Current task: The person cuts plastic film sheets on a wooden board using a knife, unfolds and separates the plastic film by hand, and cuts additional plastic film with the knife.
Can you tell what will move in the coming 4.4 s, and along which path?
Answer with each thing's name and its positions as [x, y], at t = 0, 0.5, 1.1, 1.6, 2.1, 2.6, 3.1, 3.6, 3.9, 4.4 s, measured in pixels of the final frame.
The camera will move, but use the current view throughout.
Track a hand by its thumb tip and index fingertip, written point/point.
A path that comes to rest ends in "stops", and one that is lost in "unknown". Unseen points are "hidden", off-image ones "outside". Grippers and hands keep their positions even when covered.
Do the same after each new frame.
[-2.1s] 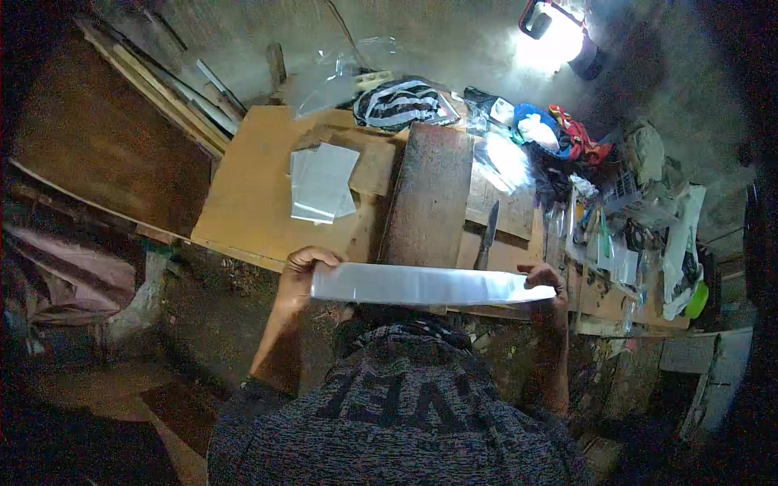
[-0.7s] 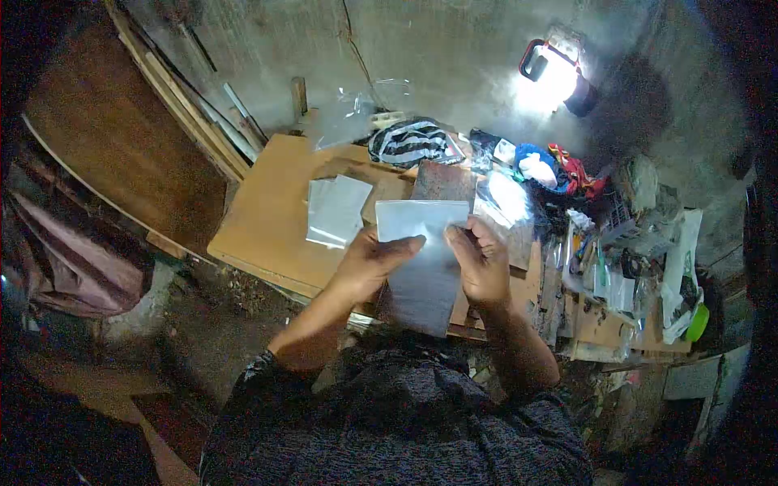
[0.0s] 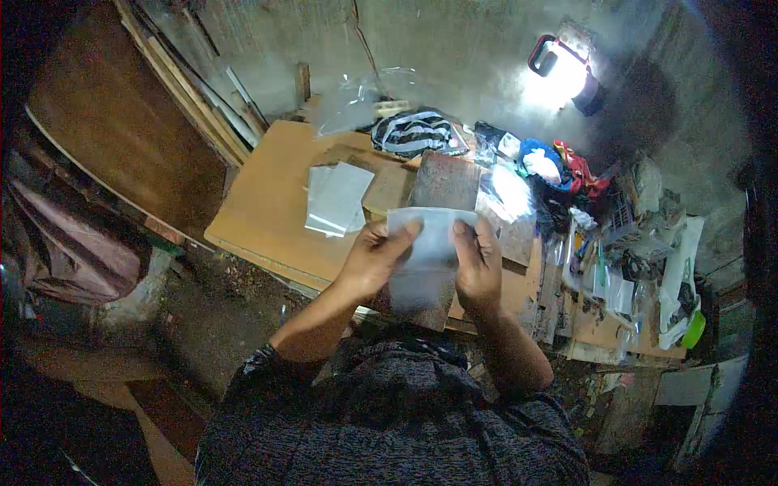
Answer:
long translucent plastic film strip: [428, 253] [424, 246] [434, 301] [424, 279] [427, 274] [426, 281] [421, 282] [395, 244] [390, 243] [418, 266]
left hand: [416, 230]/[419, 233] [430, 285]/[429, 271] [408, 270]/[413, 262] [411, 296]/[421, 278] [410, 281]/[426, 269] [418, 275]/[425, 273] [420, 277]/[418, 271] [368, 217]/[366, 206] [364, 219]/[360, 199] [409, 249]/[413, 246]
right hand: [458, 226]/[455, 220] [459, 215]/[454, 212] [524, 245]/[510, 236] [463, 270]/[458, 260] [457, 271]/[454, 267] [459, 268]/[462, 255] [437, 285]/[445, 270] [434, 303]/[451, 284] [423, 302]/[426, 284] [450, 278]/[460, 250]

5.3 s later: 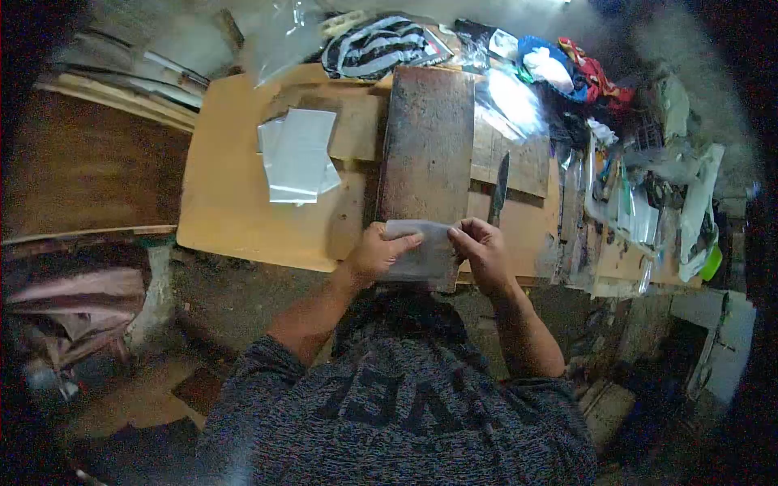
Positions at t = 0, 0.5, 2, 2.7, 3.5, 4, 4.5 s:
long translucent plastic film strip: [421, 252] [423, 204] [434, 202] stops
dark-bladed knife: [500, 194] [500, 194] [500, 194] [500, 194] [520, 232] [525, 223] [513, 182]
left hand: [420, 240]/[425, 238] [413, 190]/[399, 162] [439, 217]/[444, 190] [449, 222]/[458, 192] stops
right hand: [453, 230]/[452, 235] [454, 171]/[456, 178] [466, 187]/[475, 182] [486, 242]/[505, 229] [549, 247]/[538, 240] [552, 219]/[544, 207] [540, 185]/[508, 147]

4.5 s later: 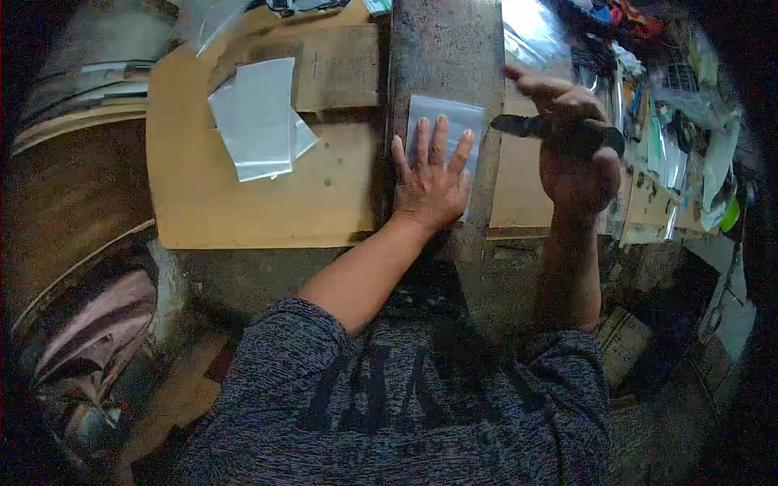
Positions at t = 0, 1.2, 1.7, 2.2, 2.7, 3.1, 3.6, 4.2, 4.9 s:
dark-bladed knife: [550, 129] [476, 106] [515, 108] [428, 121] [459, 112] [499, 116] [520, 123] [434, 137] [507, 138]
left hand: [464, 174]/[469, 134] [464, 174]/[467, 133] [463, 173]/[469, 133] [464, 179]/[464, 148] [464, 176]/[465, 140] [463, 174]/[469, 139] [463, 182]/[471, 150] [463, 182]/[462, 155] [464, 180]/[470, 150]
right hand: [615, 164]/[559, 90] [603, 162]/[547, 92] [630, 177]/[577, 121] [602, 210]/[515, 121] [592, 154]/[532, 97] [625, 175]/[568, 131] [629, 181]/[571, 131] [590, 181]/[525, 109] [624, 191]/[572, 138]

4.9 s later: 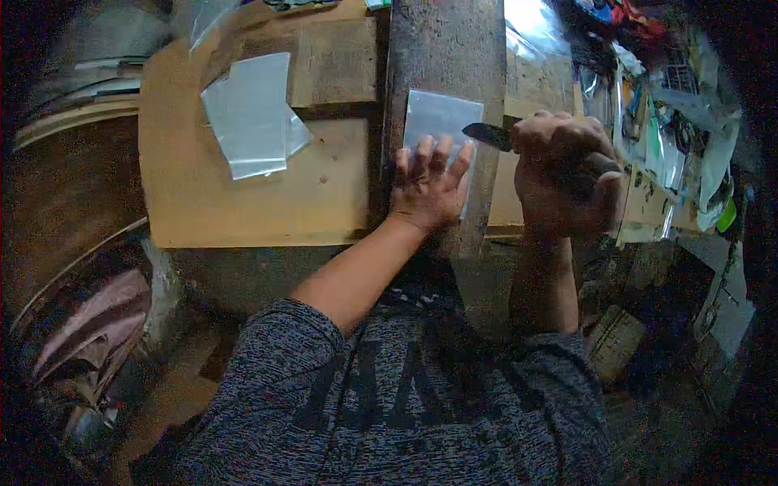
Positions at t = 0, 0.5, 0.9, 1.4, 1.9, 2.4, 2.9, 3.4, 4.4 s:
dark-bladed knife: [519, 142] [525, 157] [449, 152] [500, 165] [532, 175] [454, 183] [498, 182] [534, 190] [456, 196]
left hand: [461, 178]/[468, 147] [457, 197]/[466, 169] [457, 201]/[461, 171] [459, 197]/[463, 166] [457, 195]/[468, 166] [457, 202]/[457, 185] [457, 192]/[459, 176] [458, 196]/[468, 168] [448, 241]/[452, 204]
right hand: [629, 196]/[577, 140] [618, 208]/[554, 147] [565, 205]/[498, 133] [605, 228]/[552, 156] [629, 244]/[577, 188] [599, 267]/[519, 176] [608, 226]/[558, 166] [633, 261]/[589, 203] [558, 262]/[504, 175]

